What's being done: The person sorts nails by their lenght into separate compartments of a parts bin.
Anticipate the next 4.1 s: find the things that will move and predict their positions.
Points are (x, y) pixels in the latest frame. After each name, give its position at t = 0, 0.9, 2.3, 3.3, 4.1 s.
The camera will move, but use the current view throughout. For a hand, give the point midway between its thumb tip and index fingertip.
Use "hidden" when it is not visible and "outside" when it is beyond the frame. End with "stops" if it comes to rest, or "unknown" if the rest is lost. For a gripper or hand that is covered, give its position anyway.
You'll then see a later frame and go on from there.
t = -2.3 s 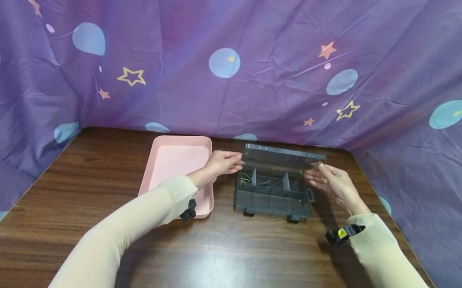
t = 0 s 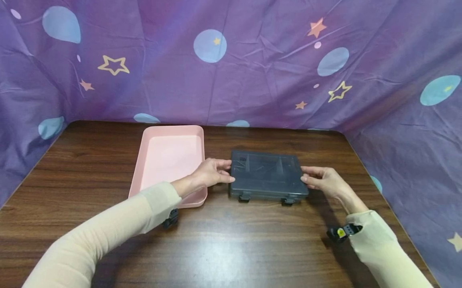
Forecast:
left hand: (239, 169) (239, 171) (241, 178) (243, 180) (246, 181)
right hand: (306, 172) (306, 174) (303, 188) stops

